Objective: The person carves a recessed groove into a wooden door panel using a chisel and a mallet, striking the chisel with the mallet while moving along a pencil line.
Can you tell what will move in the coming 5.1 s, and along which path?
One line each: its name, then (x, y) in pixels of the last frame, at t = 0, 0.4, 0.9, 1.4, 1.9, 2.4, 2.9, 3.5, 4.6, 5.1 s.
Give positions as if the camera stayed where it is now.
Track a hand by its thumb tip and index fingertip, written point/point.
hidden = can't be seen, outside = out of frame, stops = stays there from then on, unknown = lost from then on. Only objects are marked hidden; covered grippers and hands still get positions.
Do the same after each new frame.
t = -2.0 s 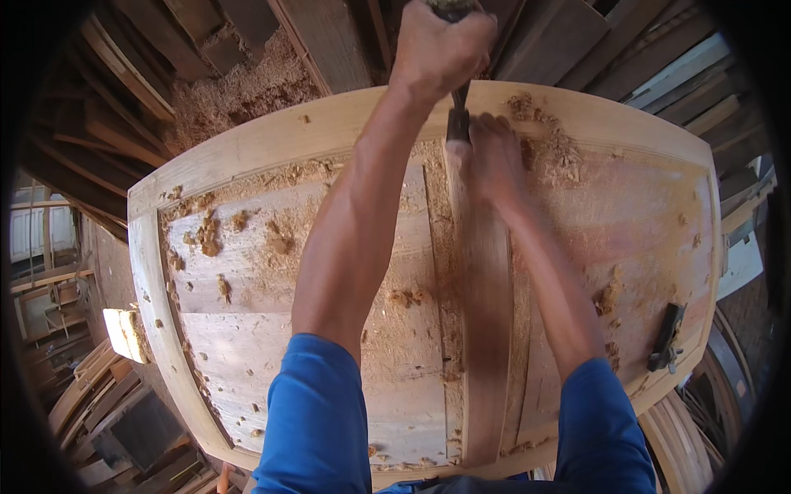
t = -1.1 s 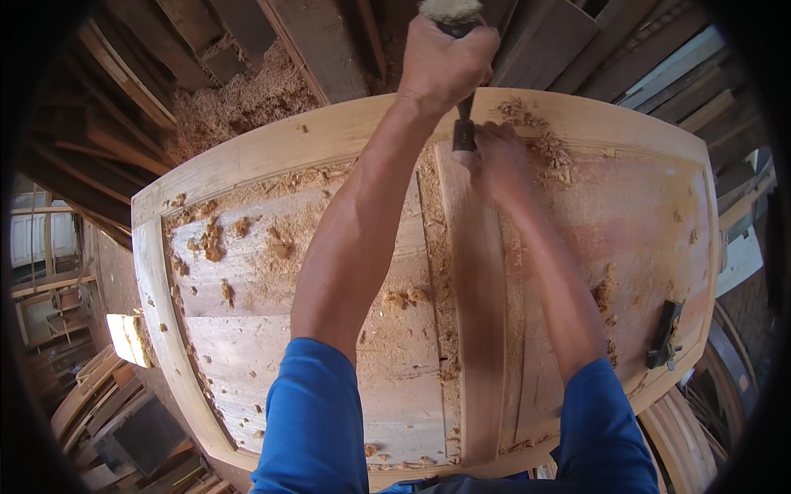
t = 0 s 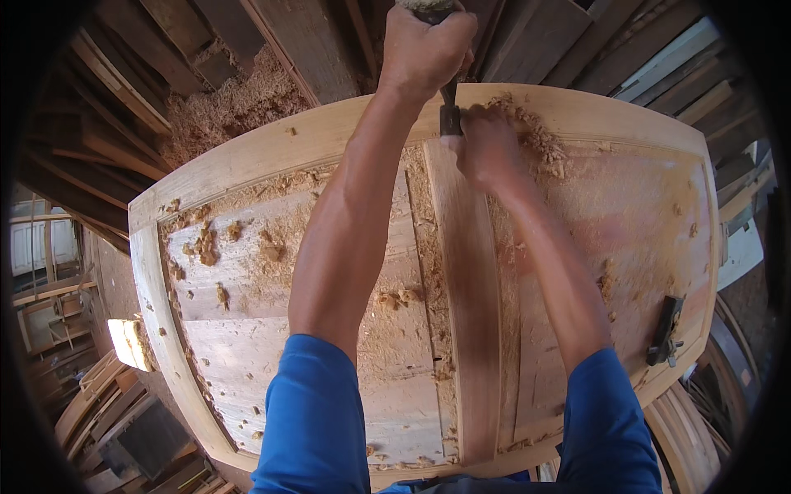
wood chisel with dark handle and frayed end: (447, 82) (443, 91) (464, 101) (491, 75) (502, 86) (566, 266) (568, 301) stops
left hand: (467, 14)/(467, 24) (463, 15)/(461, 28) (489, 24)/(488, 33) (518, 14)/(516, 26) (538, 64)/(522, 51) (489, 396)/(486, 361) (479, 446)/(486, 427) (302, 442)/(275, 431) stops
right hand: (451, 139)/(463, 127) (448, 147)/(460, 135) (464, 158)/(474, 148) (480, 124)/(492, 114) (473, 133)/(480, 118) (547, 279)/(569, 242) (462, 296)/(474, 264) (409, 319)/(445, 299) (408, 339)/(438, 321) (403, 347)/(434, 329)

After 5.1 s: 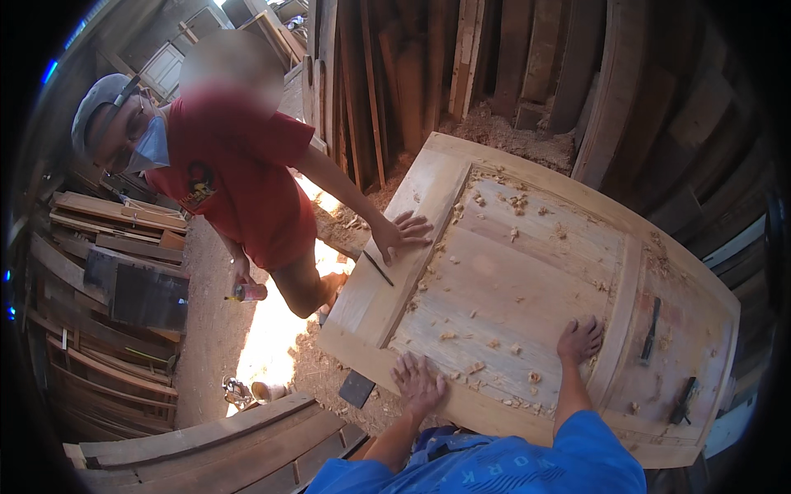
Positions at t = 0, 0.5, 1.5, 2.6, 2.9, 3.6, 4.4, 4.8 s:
wood chisel with dark handle and frayed end: (650, 332) (650, 332) (650, 332) (650, 332) (650, 332) (650, 332) (649, 290) (679, 227)
left hand: (441, 378)/(420, 357) (442, 377)/(420, 356) (444, 373)/(423, 353) (498, 374)/(494, 347) (555, 383)/(562, 356) (615, 304)/(610, 277) (652, 301)/(673, 286) (691, 231)/(689, 221)
right hand: (576, 324)/(597, 318) (576, 321)/(597, 316) (579, 319)/(597, 313) (553, 403)/(560, 399) (642, 406)/(652, 402) (661, 374)/(671, 360) (653, 316)/(658, 303) (655, 237)/(655, 236)

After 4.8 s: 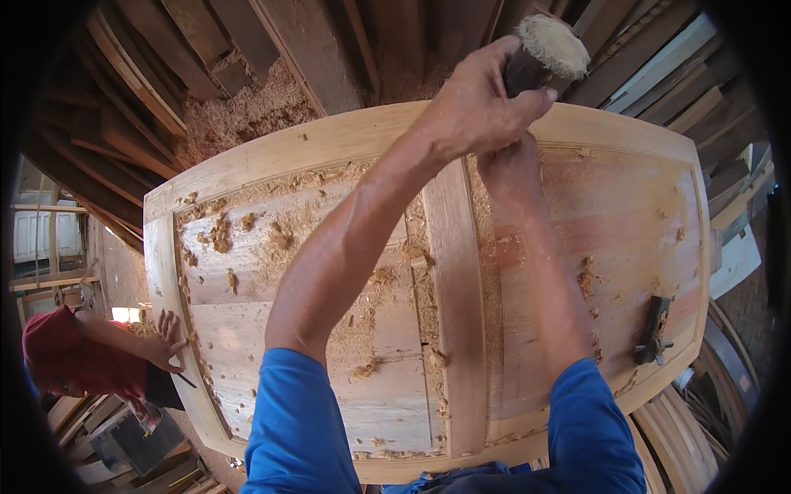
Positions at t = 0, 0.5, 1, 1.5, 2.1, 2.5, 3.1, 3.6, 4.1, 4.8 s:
wood chisel with dark handle and frayed end: (524, 89) (432, 92) (443, 94) (470, 97) (487, 101) (486, 98) (346, 120) (465, 108) (461, 119) (555, 274)
left hand: (554, 96)/(541, 68) (463, 81)/(452, 72) (464, 83)/(457, 63) (484, 89)/(479, 64) (473, 86)/(466, 68) (496, 95)/(484, 66) (371, 93)/(365, 74) (481, 106)/(468, 73) (471, 106)/(460, 84) (439, 150)/(402, 104)
right hand: (475, 133)/(480, 126) (457, 140)/(458, 137) (451, 141)/(453, 136) (461, 135)/(460, 135) (467, 140)/(467, 139) (474, 149)/(474, 146) (408, 149)/(403, 143) (462, 155)/(462, 154) (460, 150)/(454, 142) (489, 282)/(490, 266)

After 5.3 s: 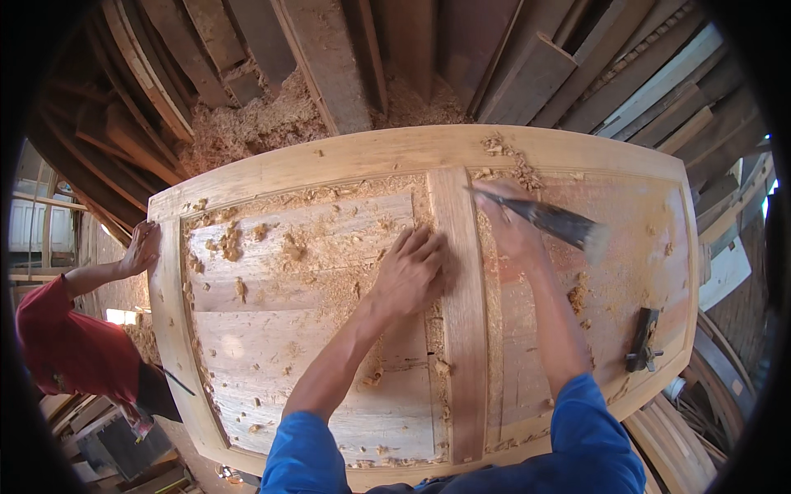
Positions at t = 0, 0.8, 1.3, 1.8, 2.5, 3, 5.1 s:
wood chisel with dark handle and frayed end: (534, 212) (477, 204) (505, 188) (481, 214) (479, 204) (499, 196) (473, 128)
left hand: (441, 280)/(445, 238) (395, 272)/(376, 236) (398, 271)/(380, 236) (394, 273)/(376, 238) (397, 273)/(380, 238) (391, 273)/(376, 239) (490, 63)/(483, 75)
right hand: (481, 198)/(479, 187) (446, 196)/(440, 188) (456, 181)/(452, 176) (449, 192)/(443, 185) (460, 169)/(445, 164) (465, 183)/(463, 177) (468, 175)/(482, 171)

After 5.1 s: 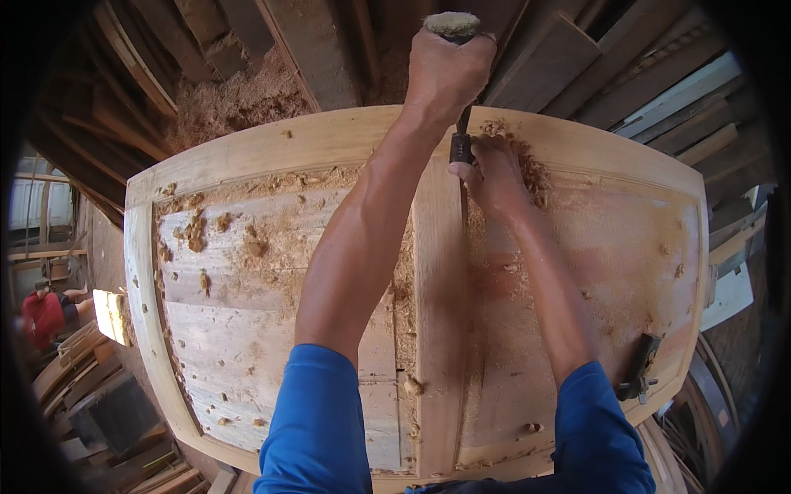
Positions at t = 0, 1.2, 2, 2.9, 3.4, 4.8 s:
wood chisel with dark handle and frayed end: (462, 109) (445, 96) (439, 100) (536, 242) (575, 275) (479, 111)
left hand: (485, 26)/(476, 42) (468, 20)/(462, 35) (460, 27)/(454, 40) (547, 299)/(594, 280) (515, 264)/(521, 214) (528, 89)/(502, 79)
right hand: (456, 165)/(474, 161) (440, 151)/(456, 144) (439, 147)/(453, 138) (542, 225)/(531, 208) (573, 271)/(574, 248) (475, 154)/(475, 146)

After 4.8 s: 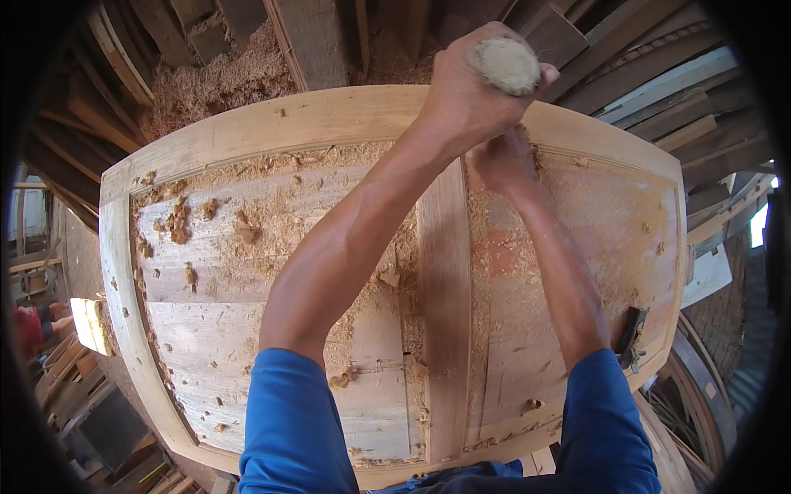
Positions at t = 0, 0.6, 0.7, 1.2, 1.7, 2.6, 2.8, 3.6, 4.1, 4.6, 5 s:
wood chisel with dark handle and frayed end: (499, 94) (502, 307) (522, 350) (572, 379) (555, 390) (554, 408) stops
dark wooden hand plane with crossbar: (629, 337) (629, 337) (629, 337) (629, 337) (629, 337) (620, 333) (615, 326) (625, 322) (638, 333) (630, 334) (650, 356)
thin flat gray metal strip: hidden hidden hidden hidden hidden (574, 351) (574, 351) (574, 351) (574, 351) (592, 379) (609, 410)
left hand: (554, 79)/(529, 67) (519, 379)/(548, 371) (514, 395)/(550, 388) (468, 378)/(449, 344) (481, 428)/(483, 397) (608, 336)/(610, 307) (603, 325)/(603, 299) (628, 313)/(612, 290) (629, 319)/(612, 301) (634, 327)/(617, 309) (638, 358)/(636, 341)
right hand: (481, 136)/(479, 128) (518, 274)/(478, 265) (530, 322)/(492, 312) (568, 358)/(573, 344) (539, 392)/(553, 373) (523, 439)/(517, 438) (548, 437)/(543, 436) (520, 421)/(516, 420) (567, 369)/(575, 363) (547, 381)/(544, 379) (616, 409)/(610, 408)

